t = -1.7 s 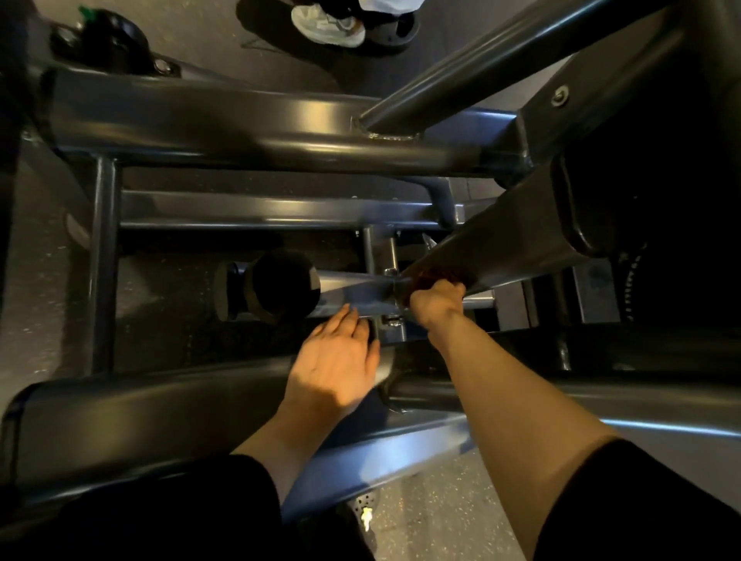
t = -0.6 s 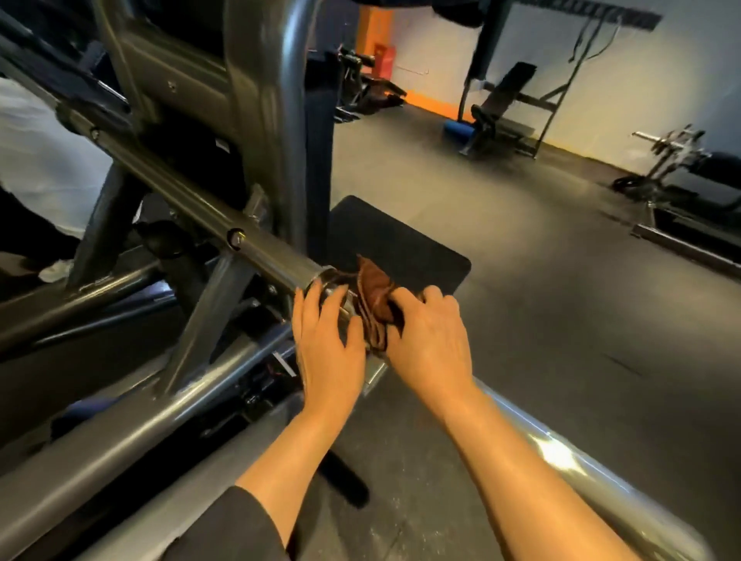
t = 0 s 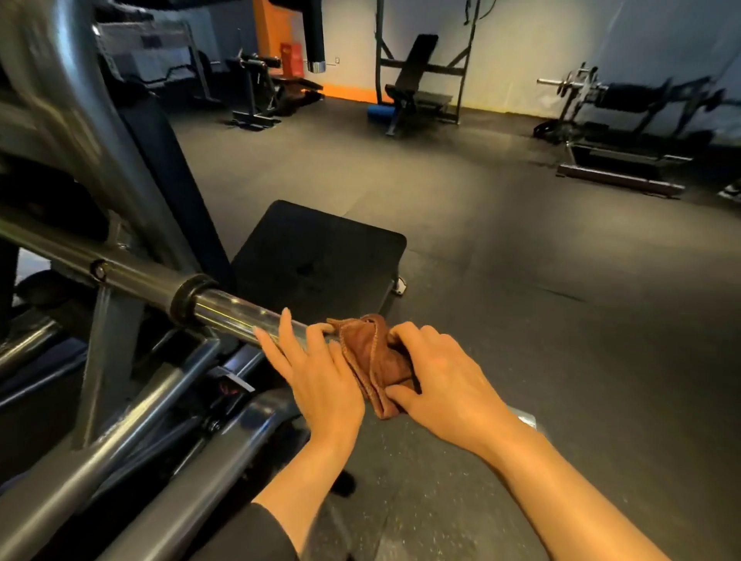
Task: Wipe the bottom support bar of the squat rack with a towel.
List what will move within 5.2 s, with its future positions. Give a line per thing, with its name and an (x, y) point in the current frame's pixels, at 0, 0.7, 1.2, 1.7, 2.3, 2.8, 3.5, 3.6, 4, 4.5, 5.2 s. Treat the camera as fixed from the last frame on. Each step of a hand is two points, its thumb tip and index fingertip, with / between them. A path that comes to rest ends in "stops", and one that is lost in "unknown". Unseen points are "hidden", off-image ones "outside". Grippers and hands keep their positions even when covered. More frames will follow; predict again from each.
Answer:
brown towel: (373, 356) (353, 352) (343, 332) (310, 315) (251, 189) (80, 104) (64, 34) (62, 57) (185, 261) (176, 271) (194, 300)
left hand: (326, 340)/(331, 334) (311, 352)/(284, 341) (323, 331)/(311, 324) (314, 322)/(293, 328) (262, 195)/(236, 178) (105, 123)/(63, 92) (79, 61)/outside (87, 90)/(10, 31) (195, 261)/(165, 260) (193, 270)/(160, 273) (207, 299)/(178, 302)
right hand: (380, 381)/(381, 334) (366, 363)/(349, 341) (356, 341)/(343, 339) (312, 327)/(311, 323) (265, 205)/(241, 184) (157, 101)/(119, 69) (157, 133)/(113, 113) (166, 140)/(123, 119) (213, 223)/(176, 207) (224, 258)/(188, 243) (235, 284)/(206, 285)

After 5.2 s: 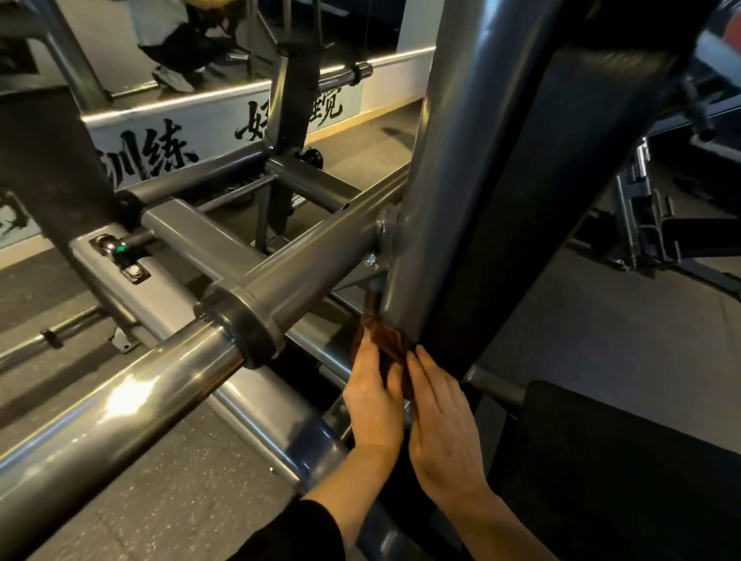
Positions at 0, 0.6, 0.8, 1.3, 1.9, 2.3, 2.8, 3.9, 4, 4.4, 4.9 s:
brown towel: (386, 345) (376, 391) (385, 364) (367, 375) (310, 347) (393, 438) (395, 411) (330, 430) (312, 415) (350, 479) (354, 481)
left hand: (393, 361)/(378, 325) (380, 398)/(367, 366) (391, 375)/(372, 340) (362, 398)/(353, 372) (352, 354)/(355, 343) (369, 435)/(376, 409) (357, 401)/(366, 366) (285, 460)/(293, 430) (278, 469)/(286, 432) (311, 491)/(330, 457) (322, 487)/(328, 456)
right hand: (409, 401)/(405, 356) (408, 417)/(406, 384) (402, 418)/(392, 402) (400, 424)/(392, 404) (386, 403)/(385, 392) (387, 442)/(393, 418) (378, 406)/(387, 392) (291, 448)/(301, 424) (278, 453)/(287, 424) (329, 493)/(344, 472) (322, 499)/(334, 472)

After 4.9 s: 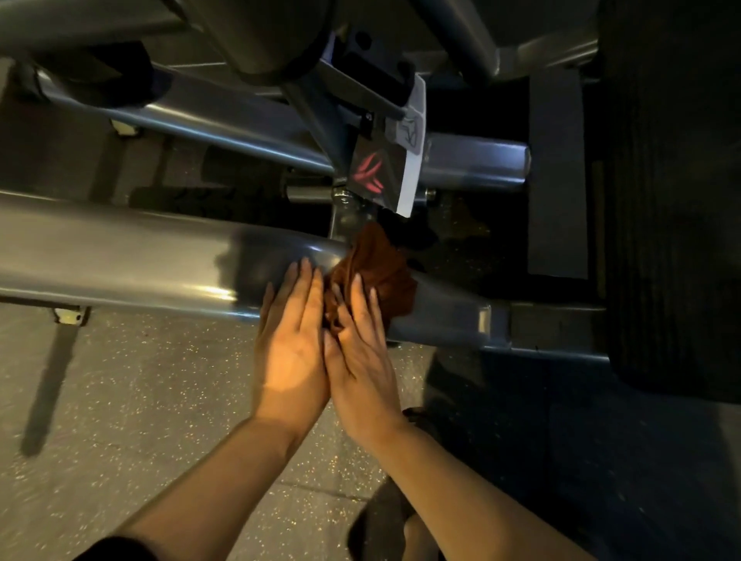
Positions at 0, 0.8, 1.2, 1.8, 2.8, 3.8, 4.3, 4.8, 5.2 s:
brown towel: (374, 275) (465, 307) (496, 317) (467, 306) (522, 315) (393, 290) (542, 328) (504, 323) (560, 359)
left hand: (328, 316)/(313, 270) (406, 328)/(429, 270) (402, 334)/(423, 276) (393, 341)/(419, 279) (452, 357)/(475, 318) (349, 347)/(338, 292) (465, 388)/(474, 346) (448, 377)/(469, 325) (454, 373)/(466, 326)
right hand: (329, 333)/(336, 285) (452, 308)/(471, 287) (476, 297)/(485, 293) (464, 315)/(463, 296) (529, 347)/(510, 316) (355, 349)/(348, 309) (573, 368)/(554, 344) (539, 370)/(511, 338) (592, 398)/(562, 373)

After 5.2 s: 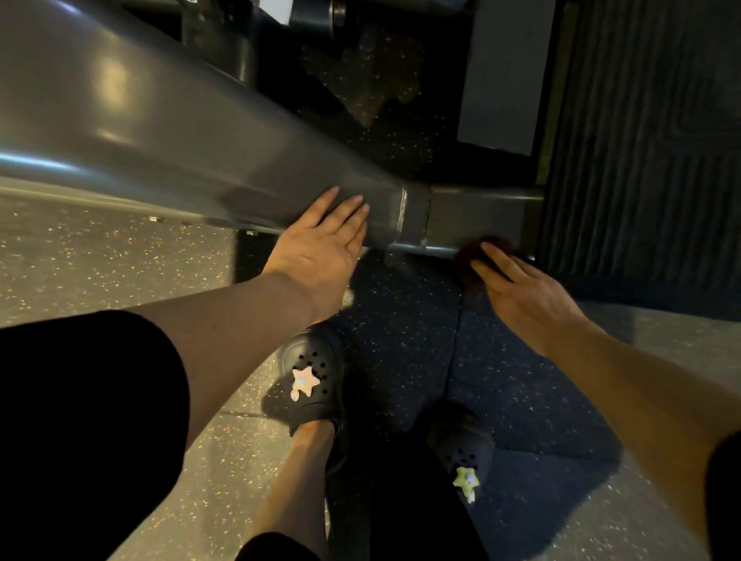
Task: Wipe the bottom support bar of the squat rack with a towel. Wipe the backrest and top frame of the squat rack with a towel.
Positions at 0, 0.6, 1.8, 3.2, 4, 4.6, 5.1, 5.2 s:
brown towel: (480, 261) (451, 216) hidden hidden hidden hidden hidden hidden
left hand: (343, 274)/(366, 211) (343, 261)/(342, 157) unknown
right hand: (507, 306)/(479, 278) (453, 248)/(445, 211) unknown

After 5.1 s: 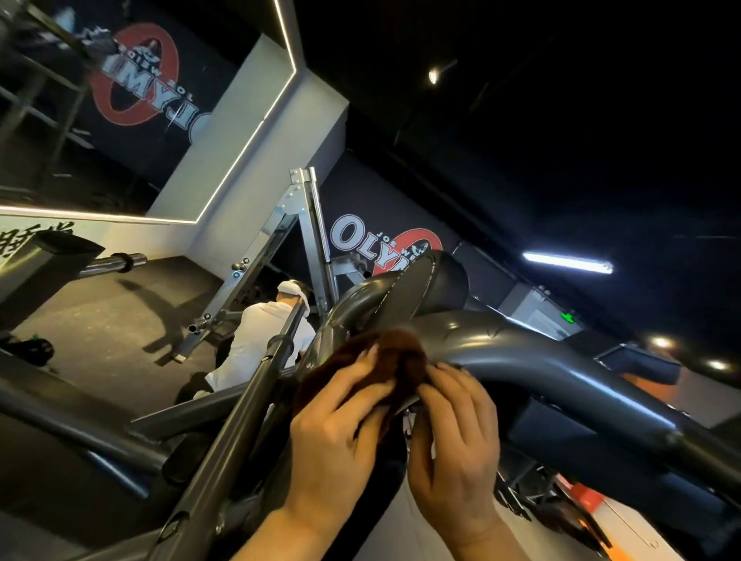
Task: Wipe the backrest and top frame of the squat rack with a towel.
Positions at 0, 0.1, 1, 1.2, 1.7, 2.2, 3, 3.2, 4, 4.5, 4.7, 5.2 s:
brown towel: (376, 364) (367, 372) (481, 322) (509, 322) (527, 312) (542, 331) (526, 328) (468, 326) (518, 299) (591, 347) (599, 362) (586, 343)
left hand: (381, 398)/(392, 372) (383, 403)/(383, 374) (488, 348)/(495, 316) (541, 342)/(525, 316) (407, 318)/(418, 280) (448, 380)/(407, 322) (431, 402)/(407, 327) (424, 391)/(409, 338) (492, 393)/(481, 296) (533, 413)/(528, 343) (558, 413)/(534, 333) (535, 392)/(530, 342)
right hand: (425, 405)/(418, 378) (439, 414)/(435, 381) (522, 399)/(527, 356) (540, 408)/(540, 368) (460, 311)/(449, 325) (532, 339)/(530, 332) (517, 344)/(517, 326) (427, 355)/(441, 327) (468, 308)/(460, 308) (569, 374)/(562, 338) (582, 394)/(600, 351) (573, 348)/(564, 341)

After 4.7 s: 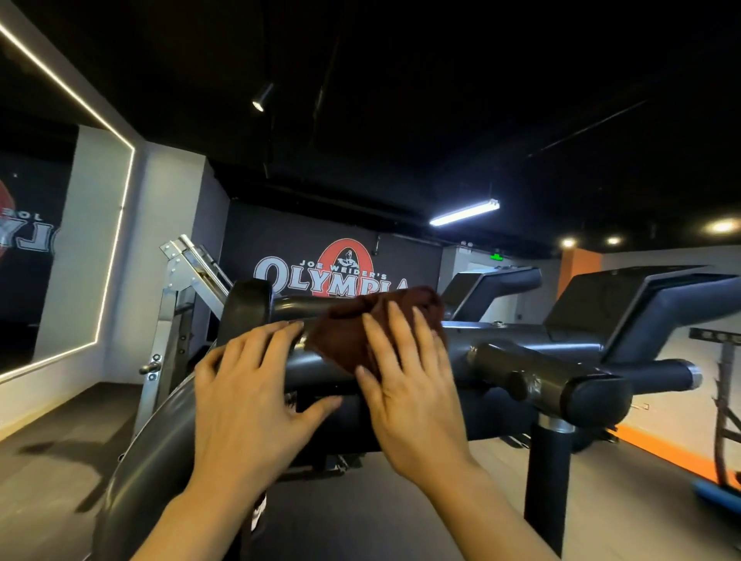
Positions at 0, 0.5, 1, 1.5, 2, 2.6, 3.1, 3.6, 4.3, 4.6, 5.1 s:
brown towel: (370, 326) (356, 313) (401, 314) (445, 316) (461, 323) (532, 316) (533, 326) (525, 322) (482, 343) (528, 357) (519, 344)
left hand: (341, 399)/(298, 329) (324, 386)/(298, 340) (414, 338)/(388, 316) (459, 349)/(406, 314) (456, 347)/(400, 291) (512, 327)/(467, 290) (506, 326)/(459, 309) (508, 325)/(470, 332) (455, 327)/(473, 307) (456, 332)/(472, 317) (461, 327)/(471, 317)
right hand: (364, 366)/(372, 314) (331, 328)/(348, 318) (409, 326)/(406, 340) (452, 311)/(467, 334) (468, 313)/(470, 345) (544, 322)/(526, 332) (556, 345)/(529, 327) (547, 347)/(522, 332) (505, 338)/(489, 342) (543, 350)/(534, 349) (550, 345)/(532, 340)

